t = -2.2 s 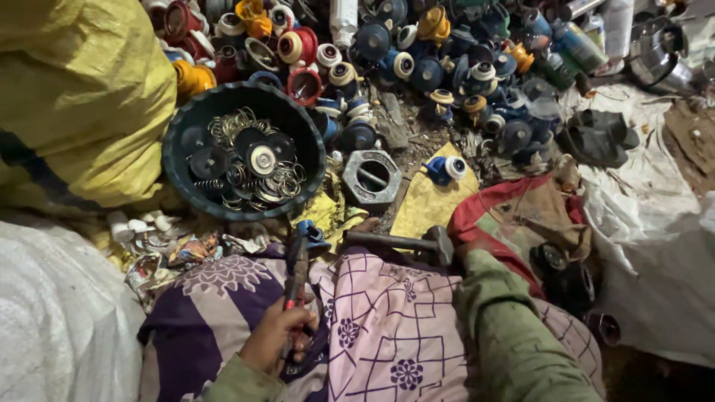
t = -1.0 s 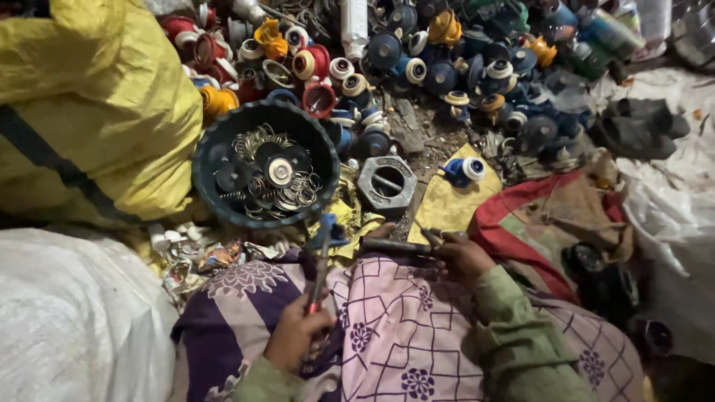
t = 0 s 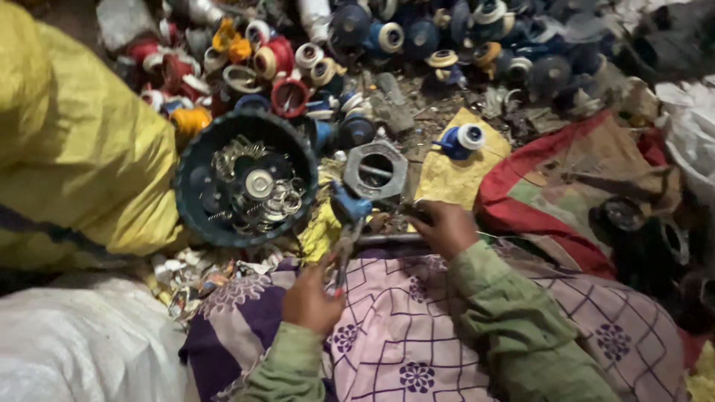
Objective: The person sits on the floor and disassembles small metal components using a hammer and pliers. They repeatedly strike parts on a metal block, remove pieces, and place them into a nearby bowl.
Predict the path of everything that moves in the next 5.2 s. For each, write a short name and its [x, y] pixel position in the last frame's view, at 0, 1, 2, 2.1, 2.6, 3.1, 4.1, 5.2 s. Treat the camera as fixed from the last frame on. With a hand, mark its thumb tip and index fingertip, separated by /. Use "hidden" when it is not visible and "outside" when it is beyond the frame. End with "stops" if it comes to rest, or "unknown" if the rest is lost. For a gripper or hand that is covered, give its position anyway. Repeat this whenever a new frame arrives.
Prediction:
red-handled pliers: [341, 257] [323, 244] [327, 233] [332, 232] [335, 227] [334, 226] [327, 233] [313, 232]
blue metal regulator housing: [350, 203] [348, 206] [347, 197] [349, 196] [341, 194] [339, 191] [340, 192] [322, 182]
thin dark screwdriver: [409, 210] [397, 215] [358, 203] [353, 202] [385, 205] [415, 209] [380, 211] [431, 224]
left hand: [339, 291]/[329, 255] [323, 274]/[324, 264] [337, 270]/[334, 254] [338, 270]/[334, 256] [334, 257]/[334, 251] [345, 249]/[337, 241] [325, 270]/[316, 237] [325, 254]/[305, 225]
right hand: [408, 217]/[414, 208] [398, 221]/[394, 207] [371, 206]/[368, 203] [366, 204]/[368, 202] [358, 198]/[362, 193] [420, 212]/[425, 202] [390, 225]/[385, 212] [381, 225]/[371, 206]

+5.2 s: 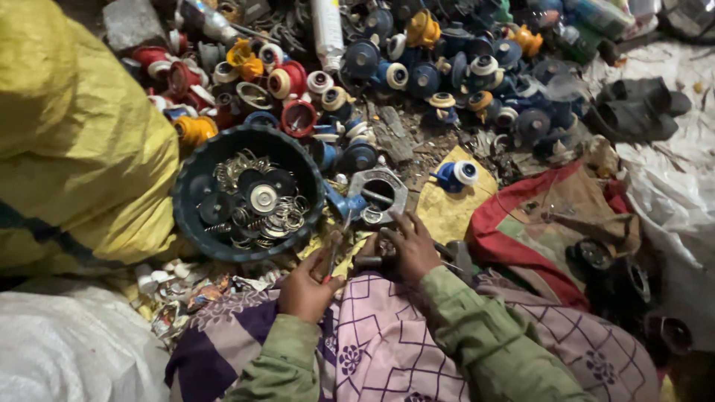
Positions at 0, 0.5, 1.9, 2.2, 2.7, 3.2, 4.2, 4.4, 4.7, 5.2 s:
red-handled pliers: [333, 254] [326, 247] [345, 275] [354, 290] [360, 273] [377, 278] [310, 262] [316, 260] [322, 246] [328, 247]
blue metal regulator housing: [345, 204] [334, 207] [380, 233] [399, 242] [414, 234] [410, 235] [343, 219] [350, 226] [357, 224] [363, 233]
steel hammer: [391, 260] [391, 260] [391, 260] [391, 260] [391, 260] [391, 260] [391, 260] [414, 261] [416, 263] [428, 261]
left hand: [345, 276]/[324, 245] [339, 273]/[323, 243] [340, 313]/[342, 307] [342, 325]/[362, 315] [355, 325]/[351, 255] [370, 328]/[374, 261] [294, 285]/[280, 259] [300, 284]/[291, 265] [294, 244]/[293, 241] [301, 255]/[297, 252]
right hand: [394, 249]/[385, 231] [404, 232]/[407, 218] [401, 253]/[405, 202] [414, 242]/[398, 214] [432, 218]/[423, 209] [432, 217]/[423, 207] [434, 242]/[432, 245] [422, 255]/[424, 262] [423, 255]/[415, 262] [423, 242]/[419, 246]

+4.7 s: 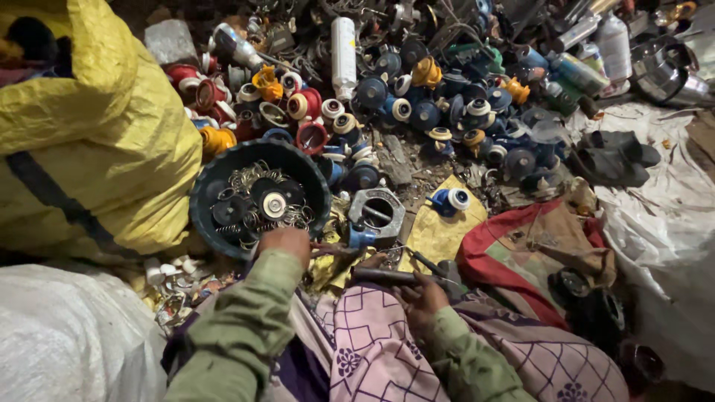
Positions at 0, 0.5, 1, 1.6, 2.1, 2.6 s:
red-handled pliers: [326, 255] [331, 256] [345, 247] [323, 253] stops
blue metal regulator housing: [360, 237] [365, 246] [372, 249] [359, 251] stops
steel hammer: [411, 279] [428, 279] [442, 284] [470, 260] [397, 255] [444, 237]
left hand: [301, 251]/[299, 249] [307, 261]/[303, 258] [323, 242]/[314, 234] [301, 250]/[295, 252] [298, 251]/[290, 252] [294, 251]/[286, 251]
right hand: [418, 274]/[410, 280] [418, 261]/[414, 265] [424, 259]/[417, 260] [436, 266]/[432, 257] [402, 292]/[401, 253] [424, 269]/[432, 243]

